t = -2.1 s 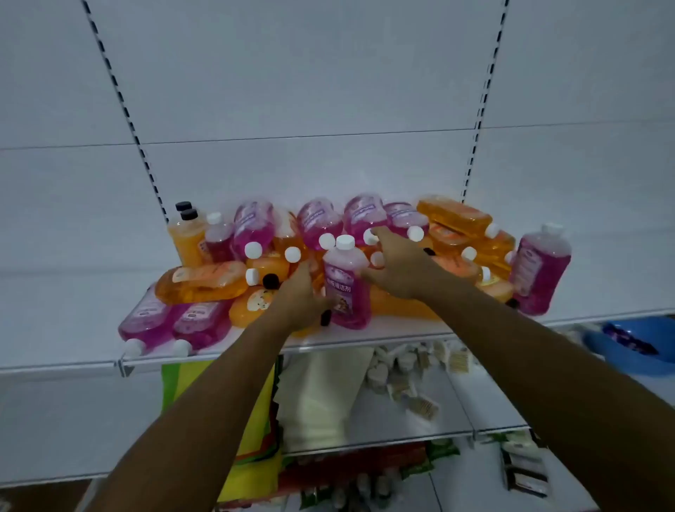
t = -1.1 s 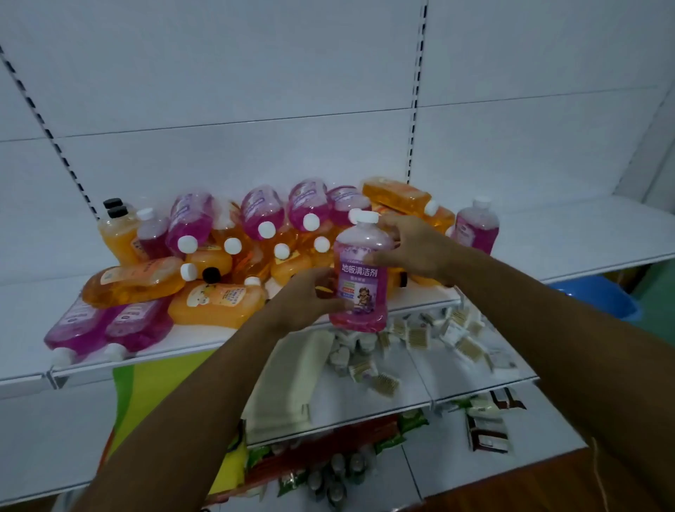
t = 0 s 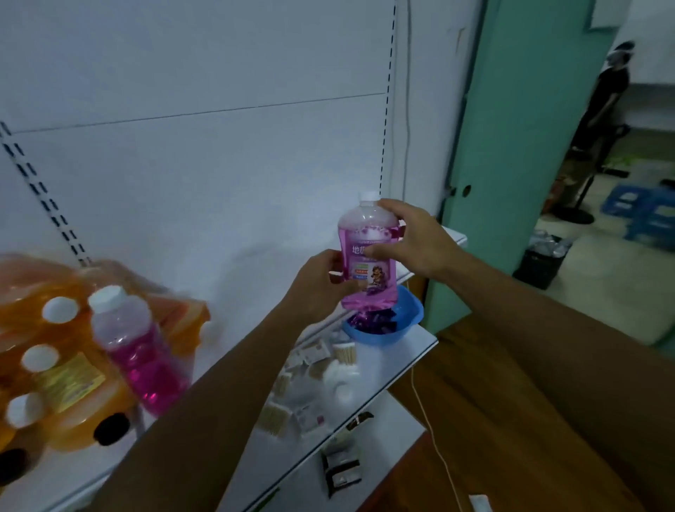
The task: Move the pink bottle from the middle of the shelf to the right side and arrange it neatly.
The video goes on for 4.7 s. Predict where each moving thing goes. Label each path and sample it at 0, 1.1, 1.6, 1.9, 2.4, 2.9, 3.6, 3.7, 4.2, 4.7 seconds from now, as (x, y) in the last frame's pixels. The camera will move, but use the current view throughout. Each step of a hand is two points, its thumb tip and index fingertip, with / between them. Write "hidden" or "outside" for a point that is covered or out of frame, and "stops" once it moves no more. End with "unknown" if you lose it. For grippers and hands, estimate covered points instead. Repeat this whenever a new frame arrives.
pink floor cleaner bottle: (368, 255) (378, 188) (377, 182) stops
pink floor cleaner bottle: (140, 352) (140, 352) (140, 352) (140, 352) (140, 352) (151, 352) (353, 224) (376, 212) (400, 192) (397, 186)
left hand: (366, 281)/(355, 261) (376, 207)/(366, 198) (356, 217)/(336, 208) (289, 257)/(268, 251) (236, 350)/(237, 359) (176, 362)/(138, 363) (349, 239)/(334, 229) (372, 227)/(359, 217) (392, 208)/(381, 198) (389, 200)/(377, 192)
right hand: (364, 252)/(375, 202) (381, 190)/(382, 162) (366, 177)/(375, 145) (263, 229)/(260, 203) (150, 341)/(90, 302) (157, 337)/(123, 299) (353, 215)/(346, 193) (375, 203)/(371, 182) (399, 189)/(399, 170) (389, 185)/(393, 164)

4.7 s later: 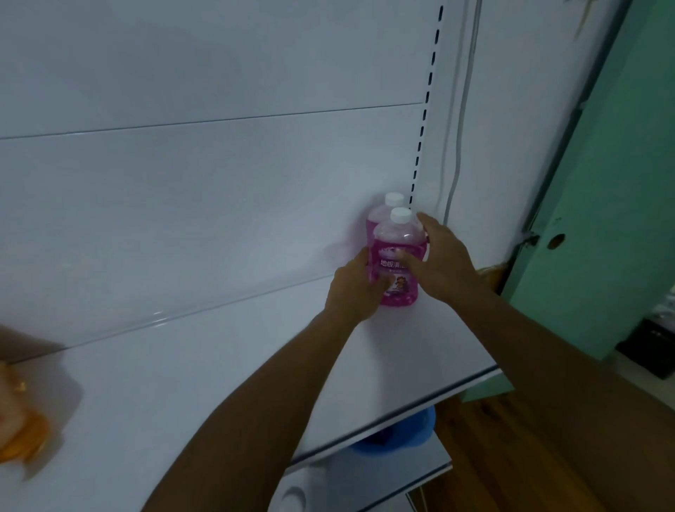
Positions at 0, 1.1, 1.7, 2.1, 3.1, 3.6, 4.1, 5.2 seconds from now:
pink floor cleaner bottle: (399, 261) hidden hidden hidden hidden (389, 249) stops
pink floor cleaner bottle: outside outside outside outside outside (100, 287) (364, 298) (407, 288)
left hand: (392, 274)/(380, 254) outside outside outside outside (34, 339)/(36, 249) (332, 310)/(327, 235) (328, 276)/(315, 246)
right hand: (394, 252)/(412, 216) outside outside outside outside (150, 265)/(159, 276) (379, 328)/(406, 309) (322, 339)/(342, 310)

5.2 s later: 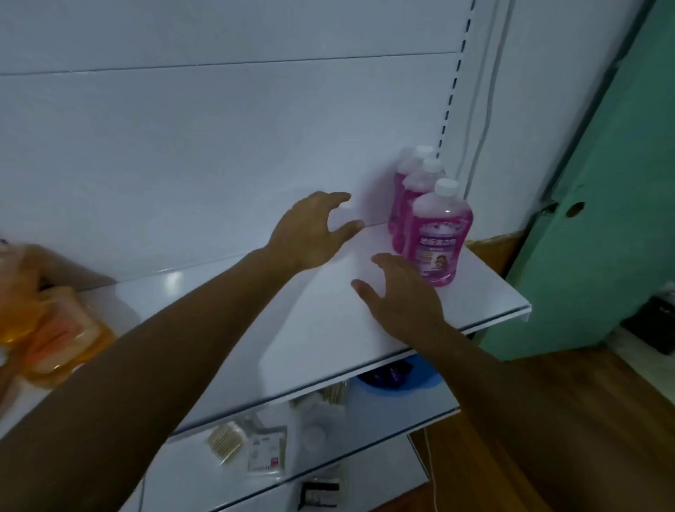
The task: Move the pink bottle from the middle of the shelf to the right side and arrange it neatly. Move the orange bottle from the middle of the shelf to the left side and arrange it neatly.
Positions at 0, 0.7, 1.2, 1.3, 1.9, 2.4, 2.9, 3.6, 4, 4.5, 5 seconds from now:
pink floor cleaner bottle: outside outside outside outside outside (181, 234) (357, 255) (441, 259) (441, 264) (441, 264) hidden
left hand: (363, 219)/(349, 193) outside outside outside outside (78, 297)/(90, 197) (330, 244)/(319, 196) (438, 249)/(440, 204) (366, 238)/(358, 200) (74, 247)/(66, 218) outside
right hand: (355, 277)/(372, 254) outside outside outside outside (182, 234)/(191, 244) (361, 301)/(365, 312) (404, 303)/(406, 304) (342, 289)/(358, 276) (124, 295)/(160, 262) outside

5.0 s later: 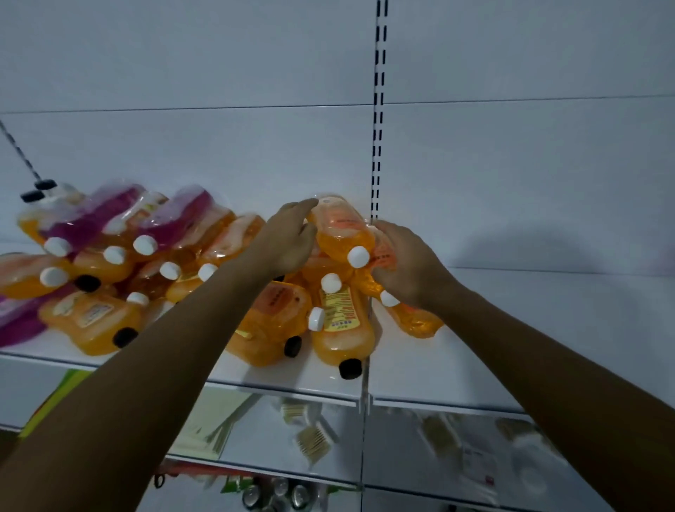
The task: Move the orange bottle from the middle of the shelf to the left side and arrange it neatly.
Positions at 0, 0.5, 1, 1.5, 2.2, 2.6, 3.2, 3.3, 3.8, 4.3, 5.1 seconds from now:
orange floor cleaner bottle: (341, 229) (341, 231) (342, 218) (344, 203) (274, 194) (88, 258) outside outside outside outside outside
left hand: (309, 222)/(312, 197) (336, 247)/(343, 203) (331, 234)/(337, 184) (332, 221)/(328, 175) (260, 197)/(251, 164) (60, 267)/(62, 241) outside outside outside outside outside
right hand: (368, 266)/(365, 230) (330, 260)/(343, 205) (328, 239)/(347, 191) (336, 220)/(353, 176) (262, 171)/(283, 125) (37, 232)/(57, 179) outside outside outside outside outside

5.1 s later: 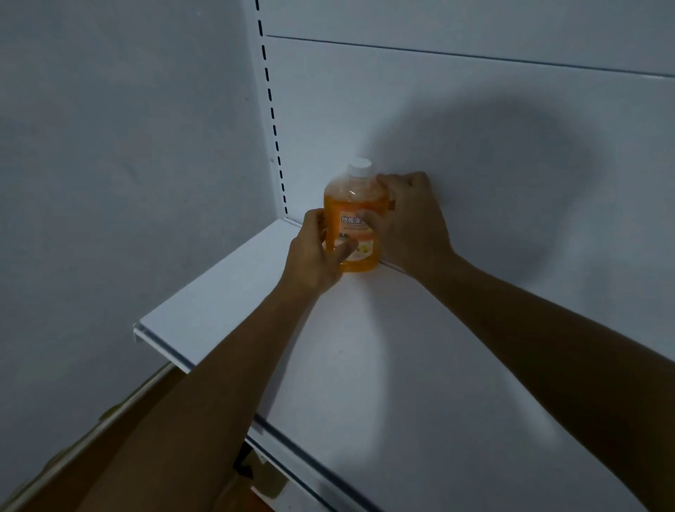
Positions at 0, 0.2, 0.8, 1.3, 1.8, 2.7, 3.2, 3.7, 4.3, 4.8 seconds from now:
orange floor cleaner bottle: (355, 219) (355, 218) (333, 194) stops
left hand: (355, 240)/(334, 215) (358, 244)/(333, 220) (497, 350)/(462, 314) outside outside unknown
right hand: (360, 211)/(377, 177) (370, 215)/(383, 177) (539, 309)/(551, 256) unknown

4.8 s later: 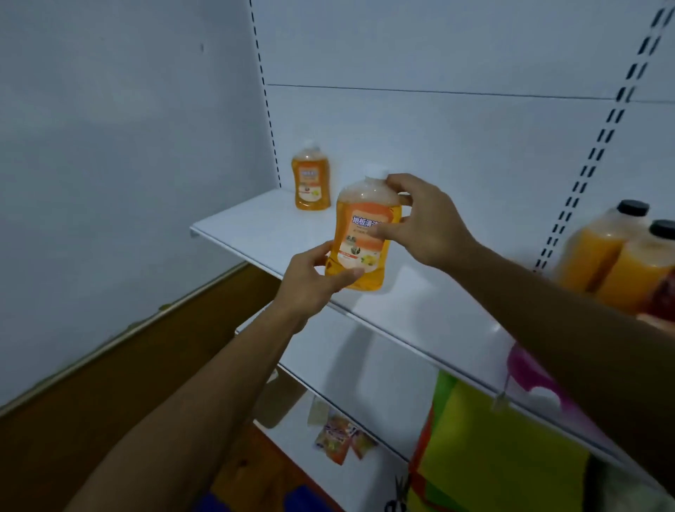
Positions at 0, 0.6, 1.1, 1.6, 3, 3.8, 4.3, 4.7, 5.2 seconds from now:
orange floor cleaner bottle: (364, 230) (315, 198) (312, 193) stops
orange floor cleaner bottle: (665, 352) (665, 352) (665, 352) (665, 352) (665, 352) outside (549, 284) (374, 233) (309, 210)
left hand: (359, 267)/(350, 245) (313, 222)/(300, 208) (311, 212)/(298, 203) (314, 220)/(297, 213) outside (643, 361)/(631, 312) (516, 299)/(493, 255) (360, 259)/(346, 239) (308, 233)/(292, 221)
right hand: (367, 229)/(381, 182) (308, 189)/(320, 157) (309, 185)/(316, 158) (312, 186)/(331, 158) outside outside (611, 304)/(656, 279) (394, 231)/(421, 184) (311, 193)/(323, 162)

